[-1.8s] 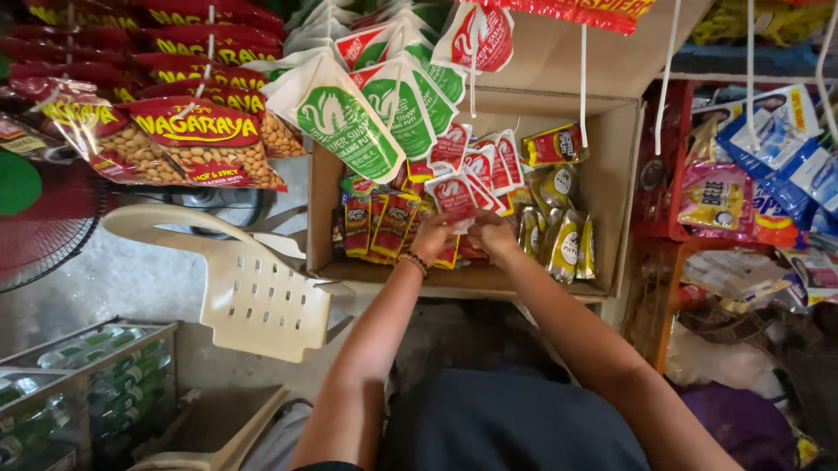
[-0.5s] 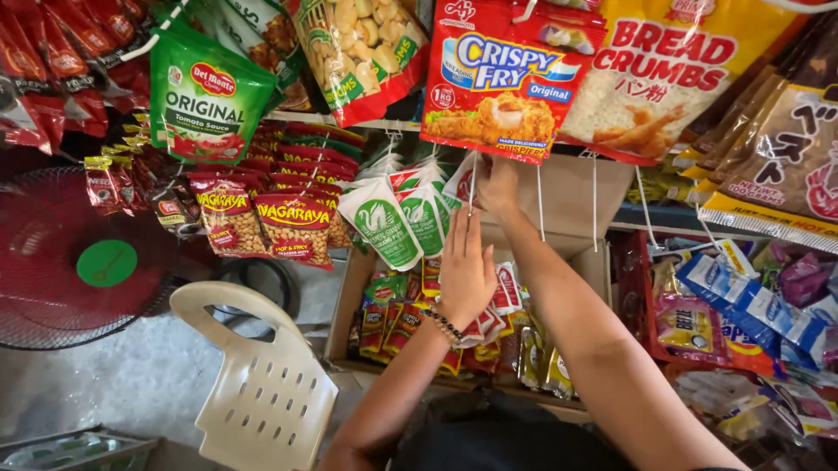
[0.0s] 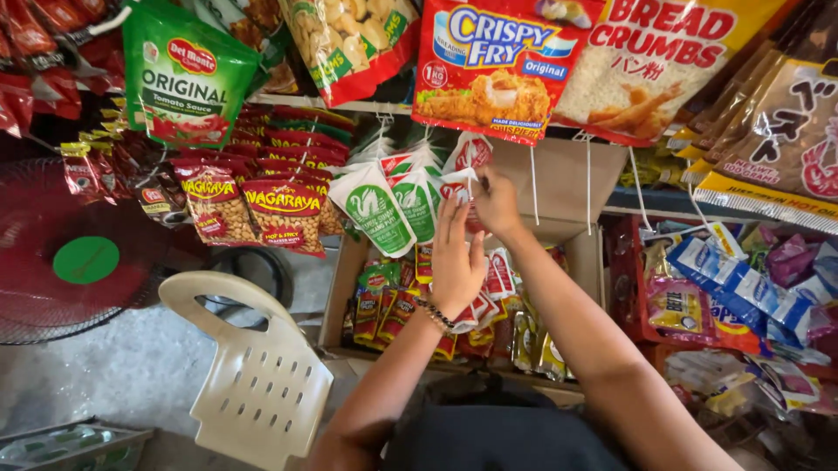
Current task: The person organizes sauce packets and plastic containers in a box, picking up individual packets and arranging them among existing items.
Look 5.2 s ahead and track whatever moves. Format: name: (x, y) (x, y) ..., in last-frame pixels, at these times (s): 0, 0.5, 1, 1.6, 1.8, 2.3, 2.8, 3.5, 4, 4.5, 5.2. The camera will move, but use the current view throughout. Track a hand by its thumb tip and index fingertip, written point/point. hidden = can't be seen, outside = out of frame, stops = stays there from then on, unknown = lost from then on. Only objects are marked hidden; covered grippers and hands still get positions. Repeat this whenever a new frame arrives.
red and white soy sauce pouch: (460, 196) (466, 220) (467, 246) (468, 256) (467, 262) (474, 269) (467, 287) (456, 311) (444, 279) stops
left hand: (480, 235)/(464, 201) (472, 243)/(458, 221) (481, 265)/(476, 243) (492, 289)/(493, 278) (489, 292)/(488, 280) (489, 294)/(491, 282) (482, 332)/(484, 323) (462, 339)/(460, 331) (465, 312)/(468, 310) (486, 230)/(472, 204) (472, 190)/(476, 184)
right hand: (469, 181)/(472, 180) (473, 194)/(473, 192) (477, 206)/(477, 203) (486, 214)/(482, 194) (482, 208)/(478, 204) (479, 211)/(482, 216) (489, 301)/(486, 286) (465, 347)/(470, 334) (466, 321)/(465, 305) (486, 209)/(482, 195) (487, 114)/(483, 116)

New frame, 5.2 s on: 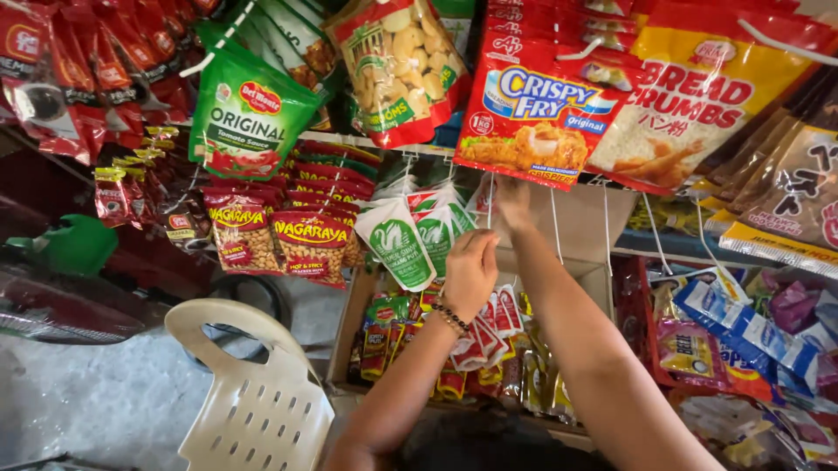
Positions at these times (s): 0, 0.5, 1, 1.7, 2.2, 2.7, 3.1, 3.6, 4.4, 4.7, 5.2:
red and white soy sauce pouch: (484, 196) (487, 199) (483, 212) (488, 265) (498, 288) (496, 349) (474, 375) (471, 351) (451, 339) stops
left hand: (491, 241)/(495, 235) (495, 243)/(498, 237) (493, 242)/(496, 237) (489, 282)/(457, 268) (508, 325)/(502, 297) (501, 376)/(499, 357) (485, 392)/(485, 384) (466, 379)/(464, 375) (427, 376)/(429, 377) (411, 359)/(408, 359) (444, 334)/(438, 324)
right hand: (497, 169)/(493, 171) (499, 185)/(503, 173) (498, 205)/(504, 207) (495, 255)/(493, 244) (508, 270)/(501, 262) (504, 326)/(498, 321) (477, 385)/(480, 367) (473, 388)/(475, 368) (468, 348)/(461, 342) (463, 372)/(460, 367) (458, 373)/(456, 368)

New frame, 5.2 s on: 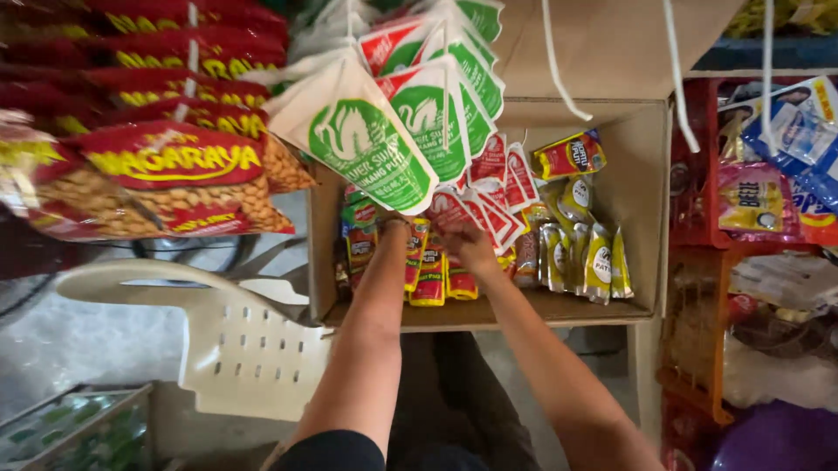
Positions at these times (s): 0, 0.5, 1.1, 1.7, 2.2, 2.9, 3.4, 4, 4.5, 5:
red and yellow sauce packet: hidden (495, 243) (496, 232) (493, 265) (472, 309) stops
green and white vinegar pouch: (429, 120) (429, 120) (429, 120) (429, 120) (429, 120) (365, 113) (335, 149) (278, 169) (298, 230) (319, 276)
left hand: (424, 186)/(415, 173) (418, 161)/(417, 147) (469, 247)/(467, 249) (403, 298)/(401, 293) (401, 241)/(401, 234) (411, 200)/(412, 190) (400, 134)/(410, 103) (413, 141)/(406, 97) (422, 187)/(409, 133) (421, 259)/(403, 202)
right hand: (448, 236)/(445, 229) (460, 250)/(457, 244) (499, 234)/(501, 219) (492, 247)/(493, 236) (430, 161)/(422, 145) (448, 132)/(430, 129) (447, 172)/(440, 174) (428, 205)/(468, 146) (430, 239)/(483, 181) (418, 307)/(470, 248)

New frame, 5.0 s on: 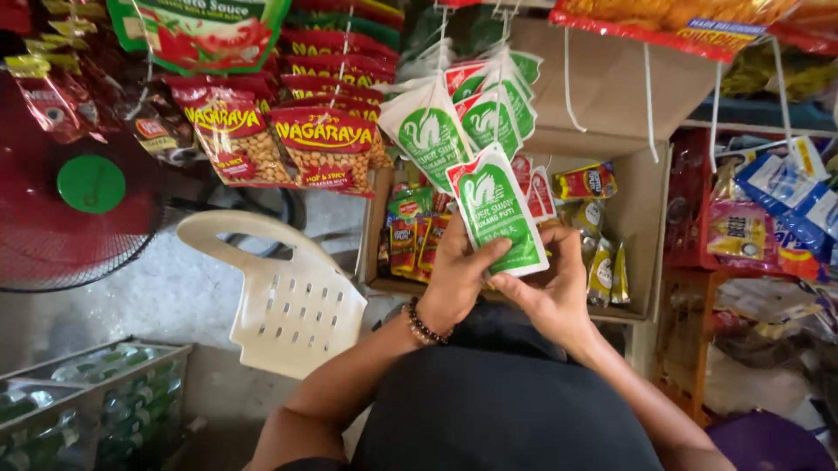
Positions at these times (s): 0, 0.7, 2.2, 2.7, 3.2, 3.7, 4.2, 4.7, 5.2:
green and white vinegar pouch: (496, 213) (435, 260) hidden hidden hidden (389, 221) stops
green and white vinegar pouch: (488, 123) (488, 123) (488, 123) (482, 141) (494, 198) (485, 244) (468, 254) (449, 243) (440, 206)
left hand: (505, 246)/(495, 210) (446, 271)/(440, 259) (446, 153)/(447, 128) (450, 116)/(453, 105) (454, 157)/(456, 158) (440, 219)/(435, 224) (434, 244)/(439, 246) (432, 280)/(433, 274) (439, 277)/(443, 276)
right hand: (497, 279)/(535, 245) (451, 281)/(446, 274) (489, 171)/(479, 168) (495, 181)/(502, 188) (524, 227)/(527, 235) (536, 268)/(540, 271) (501, 261)/(503, 265) (465, 250)/(464, 246) (460, 234)/(456, 230)

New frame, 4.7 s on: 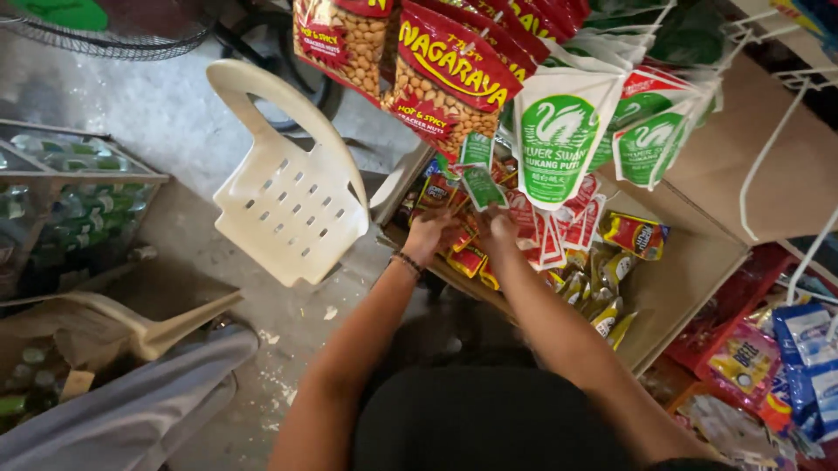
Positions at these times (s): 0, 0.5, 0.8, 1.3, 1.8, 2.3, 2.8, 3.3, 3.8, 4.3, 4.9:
green and white vinegar pouch: (483, 188) (497, 145) hidden hidden hidden hidden hidden hidden hidden hidden hidden
green and white vinegar pouch: (649, 147) (649, 147) (649, 147) (649, 147) (685, 109) (653, 182) (621, 224) (531, 217) (460, 208) (453, 169) hidden
left hand: (449, 216)/(453, 211) (459, 217)/(463, 218) (521, 217)/(521, 214) (616, 107)/(630, 47) (616, 43)/(611, 48) (605, 87)/(601, 94) (579, 137)/(566, 140) (505, 183)/(496, 192) (444, 187)/(450, 187) (427, 222)/(433, 218) (422, 214)/(428, 212)
right hand: (493, 203)/(494, 199) (500, 186)/(498, 179) (561, 167)/(558, 158) (628, 142)/(636, 132) (609, 160)/(602, 158) (610, 203)/(604, 199) (603, 256)/(598, 257) (553, 256)/(558, 253) (484, 247)/(480, 241) (461, 189)/(465, 183) (463, 173)/(461, 163)

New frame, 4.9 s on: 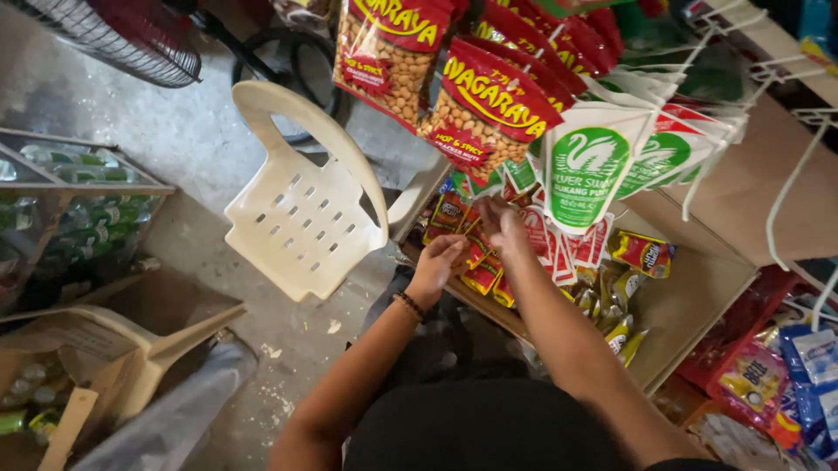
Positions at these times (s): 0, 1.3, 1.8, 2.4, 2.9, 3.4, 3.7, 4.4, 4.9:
green and white vinegar pouch: (659, 160) (659, 160) (702, 187) (690, 223) (689, 259) (590, 250) (521, 243) (485, 194) (497, 177)
left hand: (460, 242)/(464, 240) (702, 180)/(721, 144) (705, 165)/(717, 124) (678, 130)/(672, 121) (664, 169)/(645, 169) (567, 187)/(552, 188) (493, 198)/(491, 202) (477, 223)/(481, 216) (520, 217)/(523, 216)
right hand: (492, 199)/(489, 188) (603, 174)/(591, 165) (649, 222)/(652, 204) (674, 272)/(659, 256) (674, 307)/(669, 308) (591, 282)/(596, 268) (539, 263)/(538, 261) (489, 238)/(488, 227) (541, 220)/(542, 210)

